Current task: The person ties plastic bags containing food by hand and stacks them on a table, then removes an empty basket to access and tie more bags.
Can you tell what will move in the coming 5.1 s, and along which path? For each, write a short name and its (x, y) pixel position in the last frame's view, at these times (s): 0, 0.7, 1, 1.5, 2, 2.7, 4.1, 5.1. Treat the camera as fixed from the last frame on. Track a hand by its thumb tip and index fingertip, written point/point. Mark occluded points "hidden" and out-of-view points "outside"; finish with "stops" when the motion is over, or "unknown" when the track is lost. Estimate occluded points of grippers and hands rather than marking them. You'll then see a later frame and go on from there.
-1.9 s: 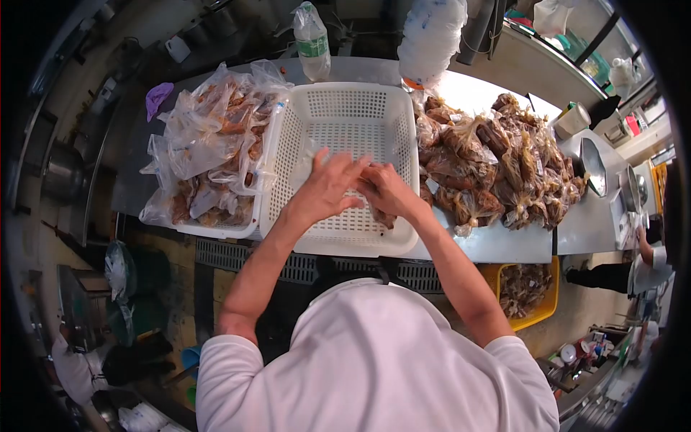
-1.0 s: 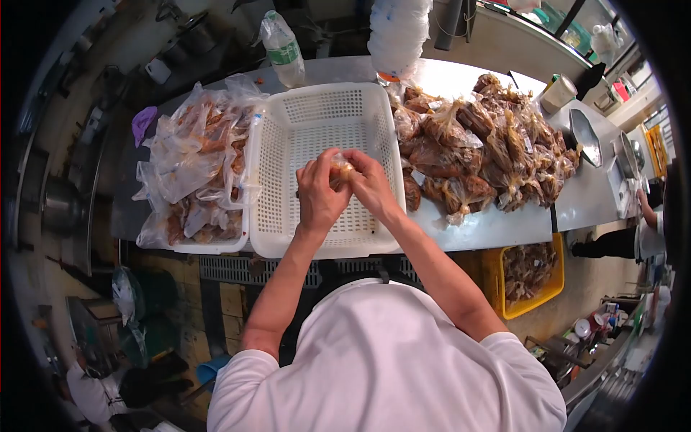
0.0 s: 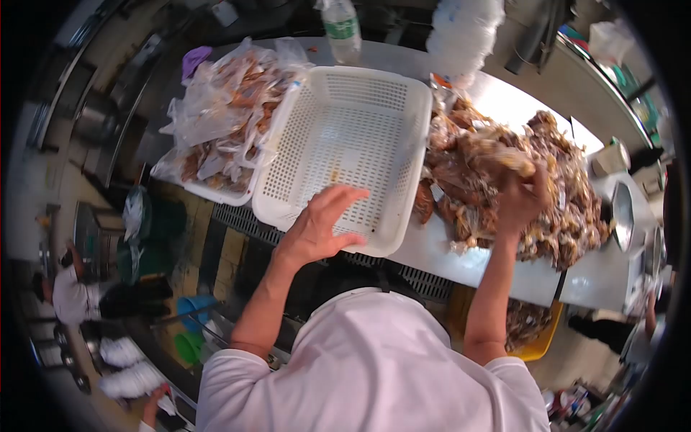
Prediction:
empty white perforated plastic basket: (345, 157) (258, 137) (118, 120) (163, 127) (169, 125) stops
clear plastic bag of meat: hidden hidden hidden (178, 81) (182, 82) (176, 110) (244, 158) (213, 147)
left hand: (359, 229)/(359, 199) (141, 223)/(118, 202) (87, 173)/(80, 171) (160, 158)/(157, 151) (191, 84)/(185, 65) (171, 117)/(165, 106) (250, 89)/(259, 94) (236, 155)/(245, 152)
right hand: (507, 164)/(514, 157) (456, 159)/(460, 139) (364, 155)/(364, 136) (190, 109)/(192, 97) (196, 74)/(199, 68) (207, 57)/(203, 55) (252, 151)/(261, 156) (226, 147)/(232, 142)

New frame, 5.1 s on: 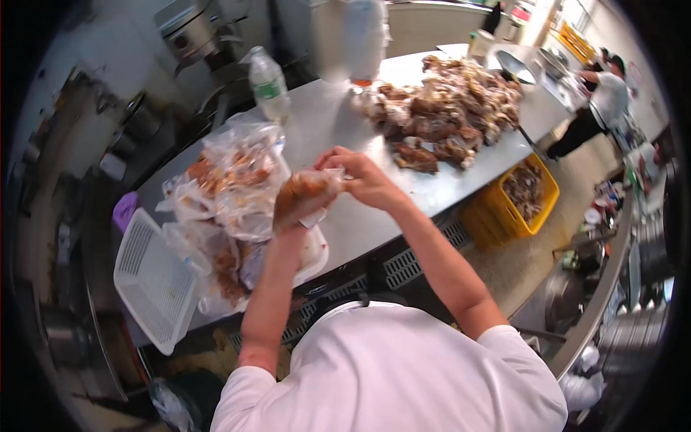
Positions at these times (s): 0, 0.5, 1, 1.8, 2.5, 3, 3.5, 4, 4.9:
clear plastic bag of meat: (308, 191) (351, 198) (361, 207) (359, 158) stops
clear plastic bag of meat: (246, 208) (246, 208) (246, 208) (248, 208) (289, 155) (279, 200) (303, 205) (244, 185) (305, 189)
left hand: (332, 186)/(336, 180) (346, 186)/(342, 167) (352, 190)/(350, 182) (218, 215)/(215, 199) (288, 161)/(269, 133) (288, 189)/(272, 168) (279, 184)/(263, 174) (307, 195)/(320, 195) (309, 182)/(304, 172)
right hand: (325, 180)/(323, 176) (351, 177)/(349, 172) (358, 192)/(359, 186) (273, 204)/(263, 191) (262, 202)/(257, 177) (280, 188)/(278, 191) (288, 195)/(293, 193) (276, 179)/(271, 178) (317, 183)/(316, 178)

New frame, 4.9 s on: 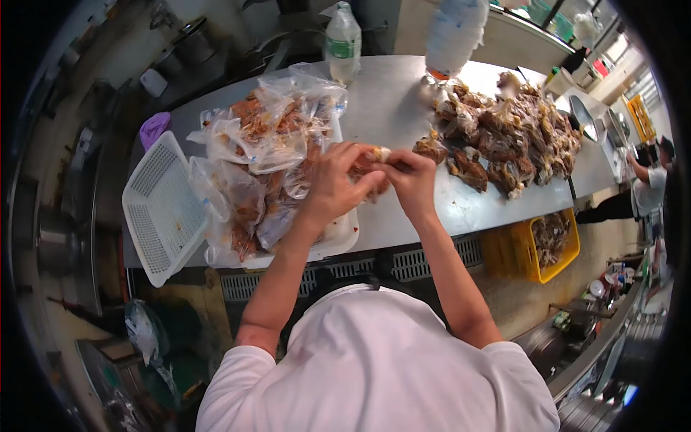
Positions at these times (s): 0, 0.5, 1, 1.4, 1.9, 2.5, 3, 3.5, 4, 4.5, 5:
clear plastic bag of meat: (369, 173) (433, 158) (442, 180) stops
clear plastic bag of meat: (265, 146) (265, 146) (233, 130) (228, 127) (277, 142) (289, 152) (333, 145) (304, 170) (353, 167) (317, 157) (342, 162)
left hand: (370, 164)/(369, 152) (306, 172)/(300, 161) (211, 125)/(210, 118) (193, 134)/(181, 135) (210, 103)/(205, 106) (278, 114)/(268, 107) (323, 132)/(298, 81) (291, 119)/(292, 119) (307, 168)/(304, 153) (312, 141)/(317, 120) (344, 161)/(341, 122)
right hand: (377, 167)/(377, 161) (435, 149)/(448, 133) (278, 162)/(259, 128) (262, 121)/(267, 102) (312, 76)/(330, 63) (311, 100)/(316, 90) (310, 138)/(305, 125) (303, 167)/(303, 167) (339, 144)/(335, 136) (325, 131)/(325, 136) (345, 148)/(339, 136)

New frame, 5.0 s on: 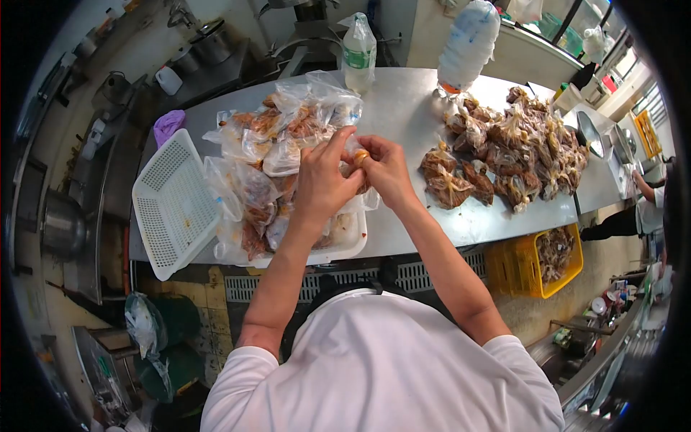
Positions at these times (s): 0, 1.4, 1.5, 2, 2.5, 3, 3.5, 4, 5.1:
clear plastic bag of meat: (289, 154) (282, 158) (277, 142) (309, 149) (334, 156) (331, 140) (355, 184) (299, 148) (374, 184)
left hand: (357, 166)/(357, 129) (272, 148)/(269, 140) (260, 125)/(254, 121) (265, 111)/(267, 97) (315, 118)/(315, 105) (280, 91)/(273, 79) (300, 172)/(302, 170) (331, 138)/(347, 136) (355, 164)/(349, 151)
right hand: (358, 154)/(354, 143) (297, 156)/(296, 132) (293, 132)/(292, 115) (333, 91)/(335, 89) (328, 101)/(333, 92) (336, 149)/(332, 145) (338, 178)/(339, 161) (322, 132)/(315, 127) (363, 163)/(359, 158)

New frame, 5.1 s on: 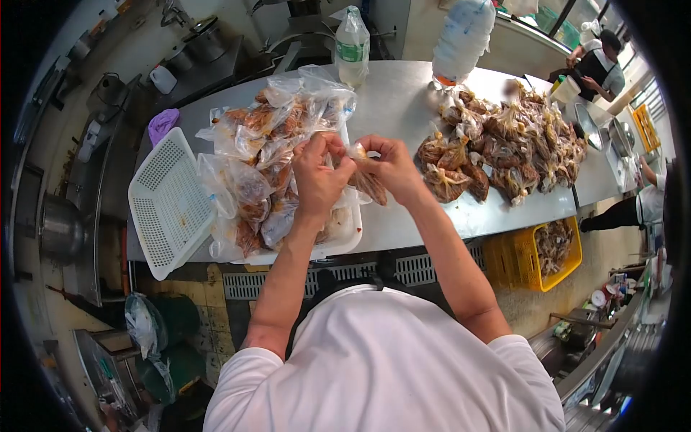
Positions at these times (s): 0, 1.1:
left hand: (348, 158)/(341, 144) (327, 108)/(321, 101)
right hand: (355, 157)/(352, 152) (414, 147)/(421, 128)

